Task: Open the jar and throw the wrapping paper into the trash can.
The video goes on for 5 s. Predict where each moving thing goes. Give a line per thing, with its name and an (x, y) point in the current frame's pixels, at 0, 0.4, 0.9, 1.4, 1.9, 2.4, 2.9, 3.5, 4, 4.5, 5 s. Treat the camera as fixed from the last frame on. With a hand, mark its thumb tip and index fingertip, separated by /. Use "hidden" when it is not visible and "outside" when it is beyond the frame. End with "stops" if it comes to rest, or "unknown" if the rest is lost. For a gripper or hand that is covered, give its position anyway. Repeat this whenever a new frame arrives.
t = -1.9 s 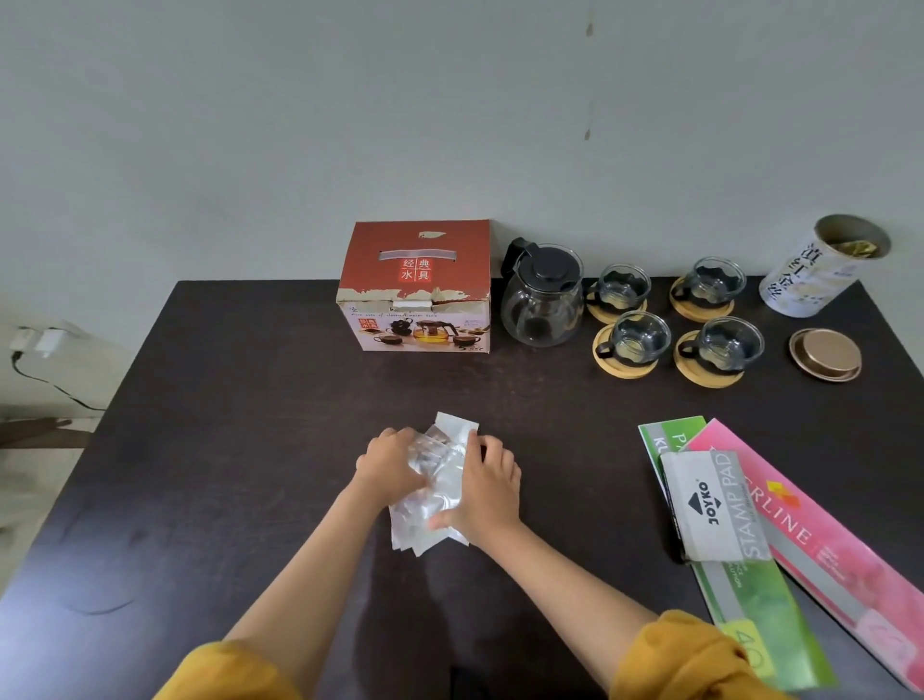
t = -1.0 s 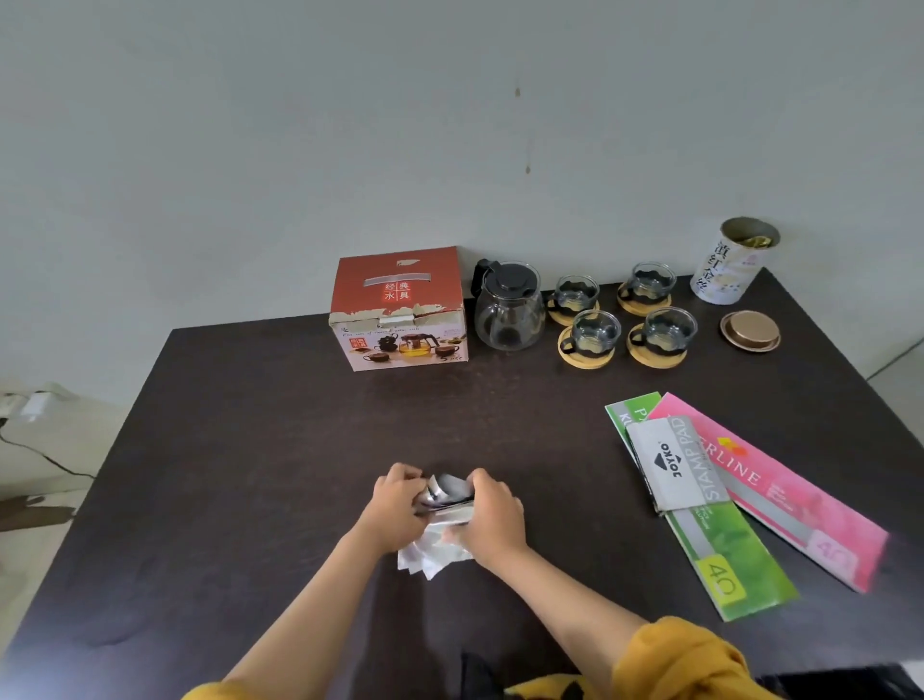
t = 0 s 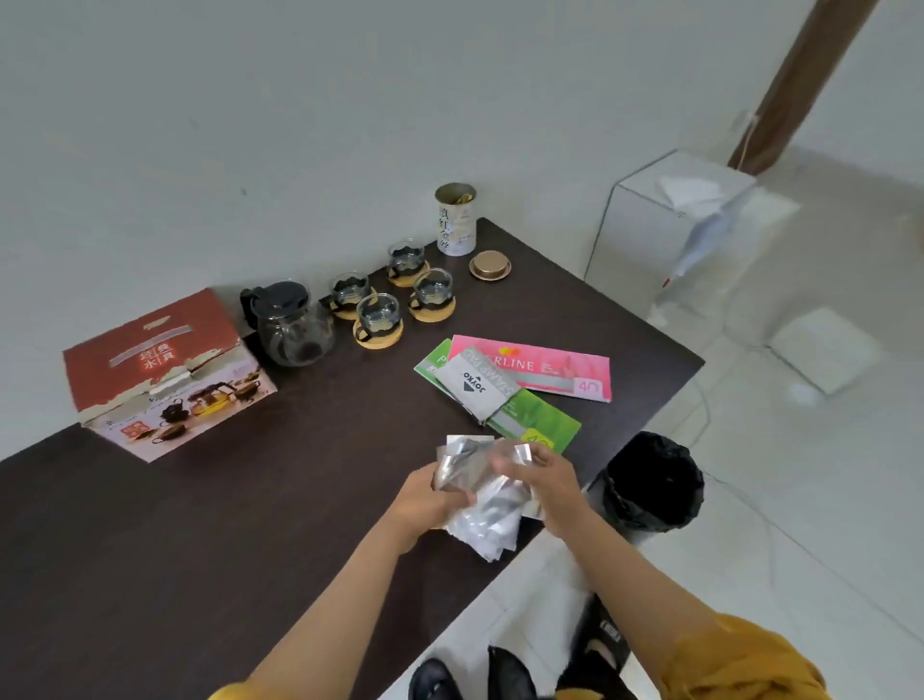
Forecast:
bunch of silver foil wrappers: (484, 491) (638, 507) (656, 516) (641, 494) stops
single silver foil wrapper: hidden hidden hidden (612, 544) (612, 544) (612, 544) (612, 544) (570, 570) (588, 561) (659, 508) hidden
left hand: (473, 504)/(473, 480) (696, 474)/(699, 458) (737, 436)/(691, 448) (703, 403)/(697, 404) (671, 369)/(651, 359) (661, 482)/(646, 427) (602, 583)/(592, 541) (567, 567)/(550, 557) (580, 554)/(574, 556) (641, 505)/(631, 490) (633, 504)/(617, 473)
right hand: (490, 471)/(501, 458) (718, 476)/(716, 463) (764, 462)/(778, 472) (753, 409)/(761, 406) (703, 346)/(695, 343) (711, 446)/(712, 441) (639, 580)/(651, 576) (581, 568)/(593, 557) (603, 567)/(606, 570) (676, 527)/(673, 529) (666, 497)/(682, 488)

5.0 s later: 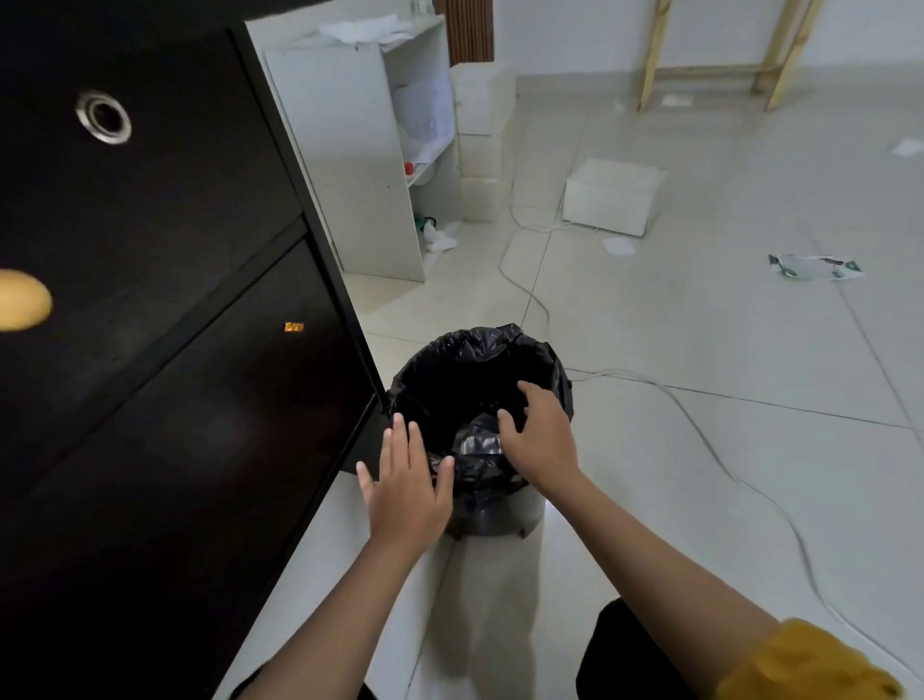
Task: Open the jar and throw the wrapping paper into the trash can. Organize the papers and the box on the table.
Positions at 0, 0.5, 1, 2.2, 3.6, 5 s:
left hand: (449, 457)/(411, 421) (438, 385)/(372, 364) unknown
right hand: (502, 410)/(521, 381) (469, 301)/(491, 270) unknown

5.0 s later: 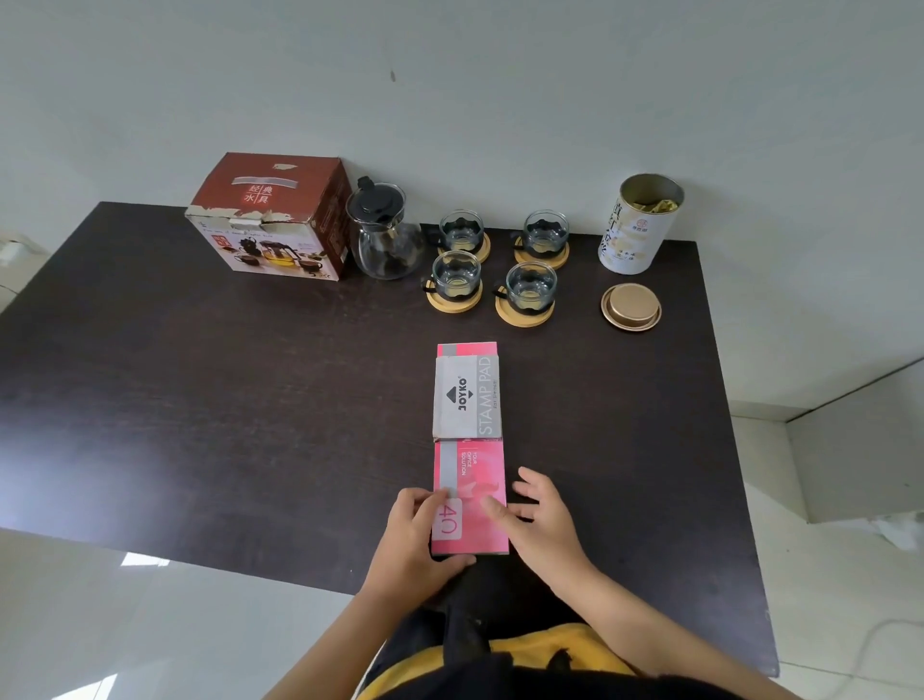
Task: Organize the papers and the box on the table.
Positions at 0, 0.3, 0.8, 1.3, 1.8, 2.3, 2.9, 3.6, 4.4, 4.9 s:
pink paper pack: (469, 450) (469, 450) (465, 450) (468, 451) (471, 450) (470, 448) (470, 448) (468, 446) (604, 442) (713, 390)
grey Joyko stamp pad box: (466, 395) (466, 395) (466, 395) (466, 395) (466, 395) (466, 395) (455, 394) (467, 372) (602, 357) (724, 306)
left hand: (476, 555)/(446, 485) (478, 557)/(442, 477) (477, 546)/(442, 472) (473, 521)/(436, 465) (459, 507)/(439, 457) (461, 505)/(440, 461) (441, 415)/(412, 398) (453, 388)/(445, 394) (573, 388)/(581, 381) (696, 350)/(699, 327)
right hand: (478, 501)/(514, 462) (484, 486)/(509, 470) (520, 508)/(495, 495) (510, 488)/(509, 473) (494, 496)/(498, 463) (495, 495)/(496, 459) (499, 405)/(509, 393) (493, 387)/(488, 390) (621, 372)/(625, 362) (733, 341)/(738, 327)

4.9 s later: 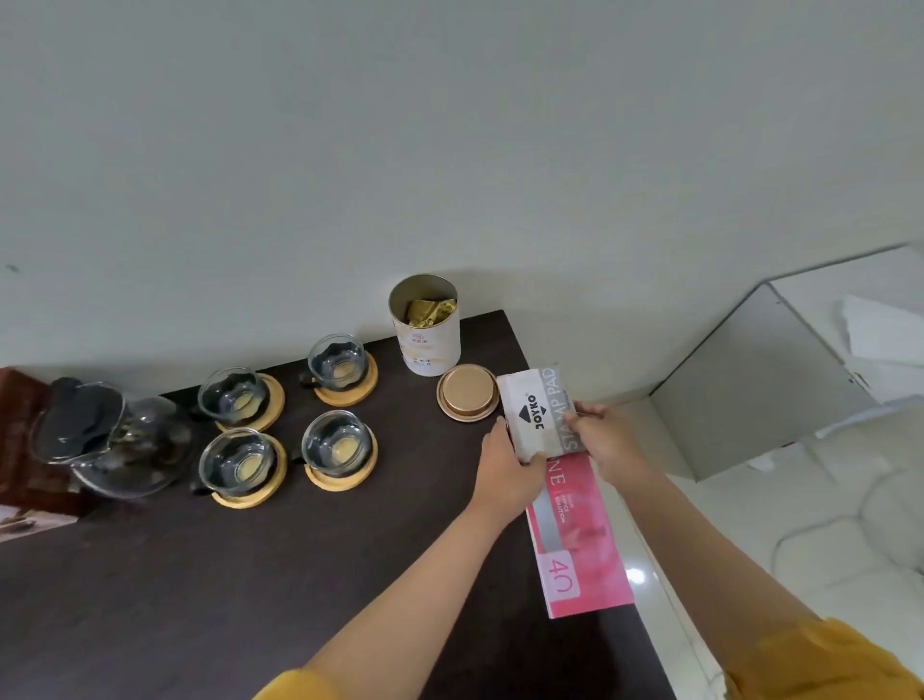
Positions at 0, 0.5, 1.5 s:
pink paper pack: (564, 498) (540, 461) (525, 436)
grey Joyko stamp pad box: (540, 413) (507, 384) (505, 371)
left hand: (535, 455)/(530, 425) (540, 452)/(503, 405) (541, 548)/(527, 518)
right hand: (567, 421)/(566, 408) (537, 391)/(530, 396) (560, 538)/(558, 493)

